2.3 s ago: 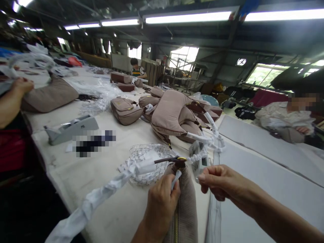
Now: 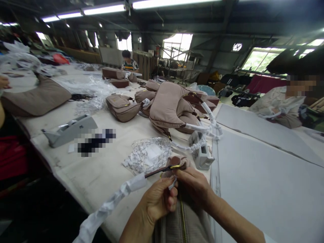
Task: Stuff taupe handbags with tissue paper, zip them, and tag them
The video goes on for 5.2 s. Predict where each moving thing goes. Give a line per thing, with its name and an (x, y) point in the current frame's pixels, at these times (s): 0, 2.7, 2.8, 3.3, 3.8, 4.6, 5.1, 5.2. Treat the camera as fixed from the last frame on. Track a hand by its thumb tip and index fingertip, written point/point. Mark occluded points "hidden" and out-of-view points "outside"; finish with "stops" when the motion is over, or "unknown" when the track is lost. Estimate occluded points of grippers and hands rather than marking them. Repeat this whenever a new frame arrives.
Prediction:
taupe handbag with wrapped strap: (181, 213) (186, 188) (187, 187) (181, 189) (187, 211) (173, 221) (171, 224) (171, 225)
small white paper sleeve: hidden hidden hidden (158, 147) (190, 170) (162, 183) (159, 190) (160, 190)
left hand: (176, 176)/(176, 184) (189, 191)/(181, 188) (191, 191)/(183, 188) (181, 187)/(180, 182) (188, 189)/(191, 180) (162, 190)/(158, 197) (157, 196)/(154, 200) (157, 195)/(155, 200)

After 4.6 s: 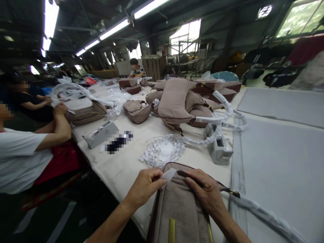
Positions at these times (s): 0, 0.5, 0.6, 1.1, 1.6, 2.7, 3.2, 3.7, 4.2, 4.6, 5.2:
taupe handbag with wrapped strap: (180, 209) (178, 212) (178, 213) (180, 215) (179, 211) (179, 203) (180, 204) (182, 210) (184, 212) (184, 210) (188, 203)
small white paper sleeve: (169, 175) (167, 181) (167, 181) (175, 180) (180, 168) (181, 170) (180, 170) (180, 176) (181, 180) (185, 183) (181, 184)
left hand: (168, 181)/(166, 187) (164, 186)/(162, 190) (164, 185)/(163, 190) (175, 174)/(175, 181) (184, 166)/(182, 173) (185, 172)/(185, 174) (185, 175)/(184, 176) (185, 180)/(186, 180) (186, 183)/(183, 180) (189, 184)/(180, 188) (185, 186)/(178, 190)
right hand: (186, 179)/(182, 174) (183, 182)/(179, 176) (183, 182)/(179, 176) (185, 184)/(184, 167) (184, 174)/(183, 163) (189, 174)/(184, 164) (187, 176)/(189, 180) (191, 184)/(186, 185) (193, 191)/(188, 186) (194, 192)/(188, 187) (200, 188)/(196, 180)

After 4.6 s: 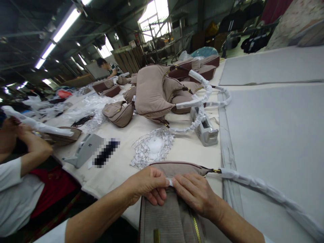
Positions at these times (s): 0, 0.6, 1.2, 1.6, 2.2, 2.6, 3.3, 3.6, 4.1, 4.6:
taupe handbag with wrapped strap: (170, 213) (175, 202) (173, 189) (171, 194) (168, 210) (168, 211) (168, 215) (162, 222) (160, 224) (158, 225)
small white paper sleeve: (170, 182) (166, 184) (165, 183) (163, 184) (166, 187) (167, 189) (164, 187) (159, 187) (158, 184) (161, 187)
left hand: (173, 181)/(166, 188) (170, 184)/(166, 189) (169, 184)/(165, 190) (167, 183)/(164, 191) (165, 189)/(169, 193) (166, 191)/(170, 194) (163, 188)/(167, 193) (164, 187)/(160, 194) (163, 184)/(160, 191) (160, 189)/(161, 197)
right hand: (179, 188)/(173, 184) (185, 183)/(180, 175) (211, 124)/(213, 126) (212, 141)/(217, 145) unknown

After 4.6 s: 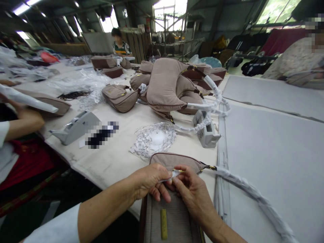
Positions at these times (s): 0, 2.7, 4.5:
taupe handbag with wrapped strap: (172, 206) (185, 30) (167, 60)
taupe handbag with wrapped strap: (165, 84) (165, 84) (149, 183)
left hand: (178, 176)/(173, 183) (170, 1)/(157, 18) (163, 153)/(161, 142)
right hand: (173, 177)/(173, 170) (234, 1)/(242, 0) unknown

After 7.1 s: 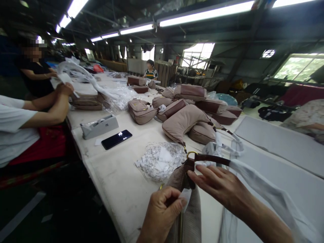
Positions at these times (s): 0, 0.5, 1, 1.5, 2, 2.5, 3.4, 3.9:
small white paper sleeve: (185, 198) (173, 195) (184, 195) (195, 189) (195, 185) (187, 180) (178, 171) (178, 174)
left hand: (186, 198)/(185, 204) (175, 191)/(174, 197) (186, 194)/(185, 198) (194, 176)/(191, 179) (190, 173)/(184, 172) (186, 172)/(187, 177) (183, 170)/(184, 169) (182, 172)/(186, 174)
right hand: (204, 181)/(192, 174) (199, 168)/(188, 168) (206, 175)/(194, 171) (205, 176)/(196, 163) (207, 180)/(205, 177) (194, 178)/(191, 177) (190, 167)/(192, 173) (191, 175)/(186, 173)

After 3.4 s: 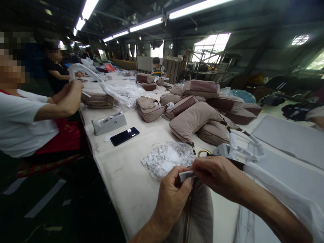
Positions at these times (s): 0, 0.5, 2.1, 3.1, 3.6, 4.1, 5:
taupe handbag with wrapped strap: (193, 216) (196, 217) (203, 219) (200, 214) (190, 212) (196, 216) (205, 236)
small white paper sleeve: (186, 175) (186, 178) (205, 182) (208, 188) (209, 187) (207, 190) (204, 195)
left hand: (192, 175)/(193, 174) (191, 177)/(195, 179) (206, 183)/(204, 189) (203, 191)/(208, 195) (205, 192)/(209, 200) (210, 196)/(216, 197) (205, 198)/(203, 205)
right hand: (200, 172)/(202, 179) (202, 181)/(195, 178) (248, 184)/(251, 185) (232, 178)/(249, 190) (208, 183)/(218, 192) unknown

